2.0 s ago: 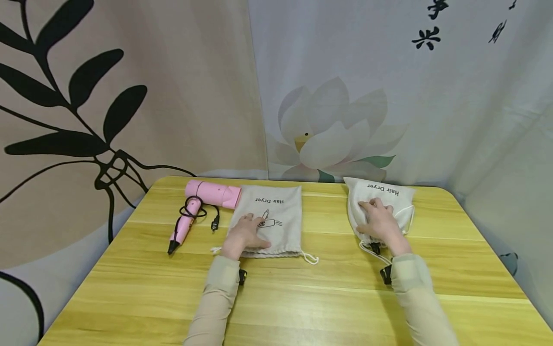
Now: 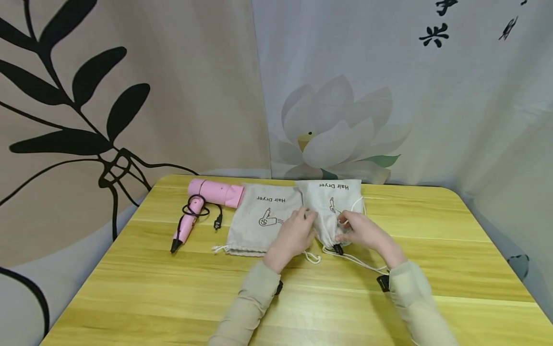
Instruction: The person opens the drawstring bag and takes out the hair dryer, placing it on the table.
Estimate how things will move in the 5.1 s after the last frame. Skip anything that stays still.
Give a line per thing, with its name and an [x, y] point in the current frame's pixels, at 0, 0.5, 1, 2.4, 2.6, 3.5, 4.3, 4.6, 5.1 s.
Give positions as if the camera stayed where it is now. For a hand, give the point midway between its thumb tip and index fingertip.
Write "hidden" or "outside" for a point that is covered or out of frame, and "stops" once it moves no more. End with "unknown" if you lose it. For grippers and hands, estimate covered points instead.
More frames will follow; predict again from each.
white hair dryer with black cord: [338, 249] [338, 249] [338, 249] [337, 235] [336, 235] [334, 234] [329, 240] [329, 238] [330, 236]
left hand: [311, 223] [325, 238] [327, 238] [323, 224] [323, 223] [316, 221] [313, 222] stops
right hand: [331, 230] [335, 242] [336, 241] [343, 228] [343, 228] [347, 227] stops

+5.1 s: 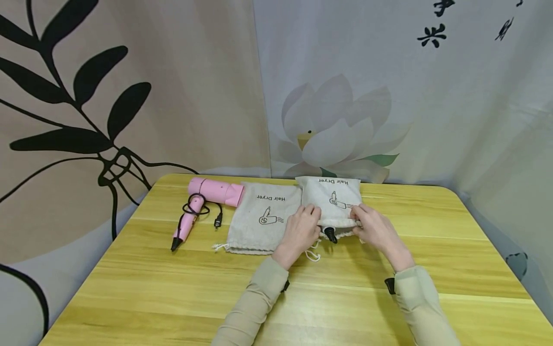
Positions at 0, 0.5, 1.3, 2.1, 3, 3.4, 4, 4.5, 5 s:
left hand: [310, 221] [307, 221] [303, 221] [303, 223] [312, 222] [315, 218] [313, 226] [312, 232] [311, 232]
right hand: [349, 225] [357, 226] [363, 229] [368, 232] [348, 236] [335, 238] [324, 232] stops

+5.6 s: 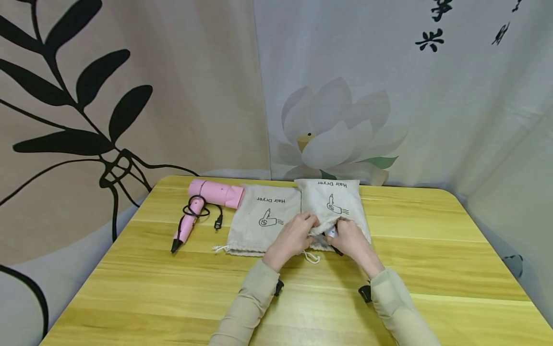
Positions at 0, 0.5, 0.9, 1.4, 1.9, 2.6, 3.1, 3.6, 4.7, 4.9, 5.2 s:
beige drawstring hair dryer bag: [333, 209] [333, 208] [333, 209] [334, 212] [336, 219] [337, 221] stops
white hair dryer with black cord: [332, 233] [335, 234] [338, 237] [345, 242] [364, 244] [366, 243] [371, 242] [376, 243] [382, 244] stops
left hand: [311, 233] [312, 233] [312, 234] [316, 236] [322, 237] [287, 205] [284, 211] [284, 215] stops
right hand: [326, 233] [329, 236] [332, 237] [341, 248] [359, 248] [359, 244] [362, 243] [366, 239] [380, 244] [380, 245] [373, 245]

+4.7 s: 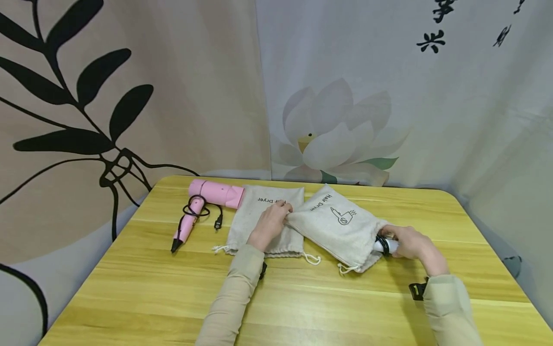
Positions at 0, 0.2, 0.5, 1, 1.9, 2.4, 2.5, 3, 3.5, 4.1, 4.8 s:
white hair dryer with black cord: [382, 245] [383, 245] [382, 245] [383, 242] [380, 233] [375, 231] [375, 232] [376, 237] stops
left hand: [284, 216] [284, 216] [284, 216] [280, 221] [310, 215] [310, 219] unknown
right hand: [380, 245] [380, 245] [373, 246] [370, 244] [370, 233] [365, 233] [364, 233] [371, 236] [377, 244] [375, 244] [375, 240]

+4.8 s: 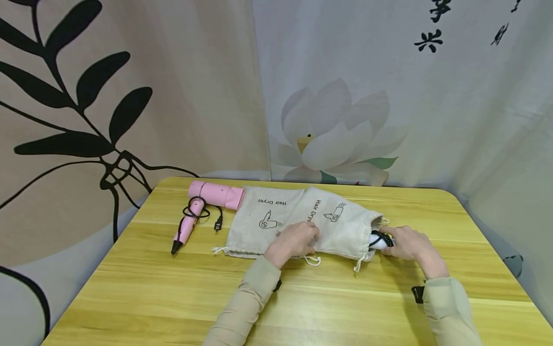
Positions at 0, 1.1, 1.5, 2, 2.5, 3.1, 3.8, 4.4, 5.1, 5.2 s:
beige drawstring hair dryer bag: [338, 224] [338, 224] [338, 223] [336, 222] [333, 221] [333, 220] [331, 219] stops
white hair dryer with black cord: [377, 240] [373, 241] [371, 241] [369, 242] [365, 244] [361, 245] [359, 247] stops
left hand: [310, 248] [303, 239] [301, 236] [297, 228] [296, 224] [293, 221] [290, 220] [294, 220] [325, 239] [324, 244]

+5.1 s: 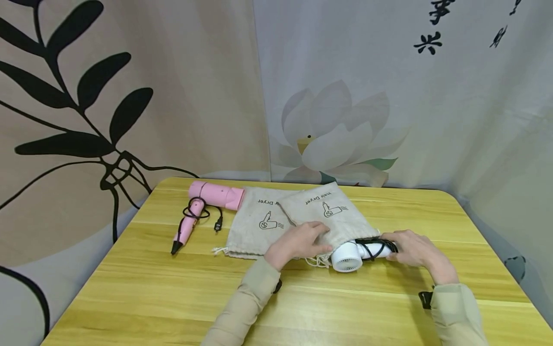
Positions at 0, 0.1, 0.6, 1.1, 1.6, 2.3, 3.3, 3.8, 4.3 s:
beige drawstring hair dryer bag: [329, 217] [329, 217] [329, 217] [328, 215] [327, 212] [322, 217] [335, 224] [342, 227] [343, 227]
white hair dryer with black cord: [359, 251] [358, 251] [358, 251] [357, 254] [362, 260] [369, 237] [385, 207] [397, 207] [398, 208]
left hand: [325, 240] [324, 244] [319, 243] [320, 233] [316, 222] [317, 242] [326, 253] [321, 256] [319, 255]
right hand: [376, 249] [376, 249] [376, 250] [379, 253] [385, 259] [391, 247] [396, 237] [399, 239] [394, 232]

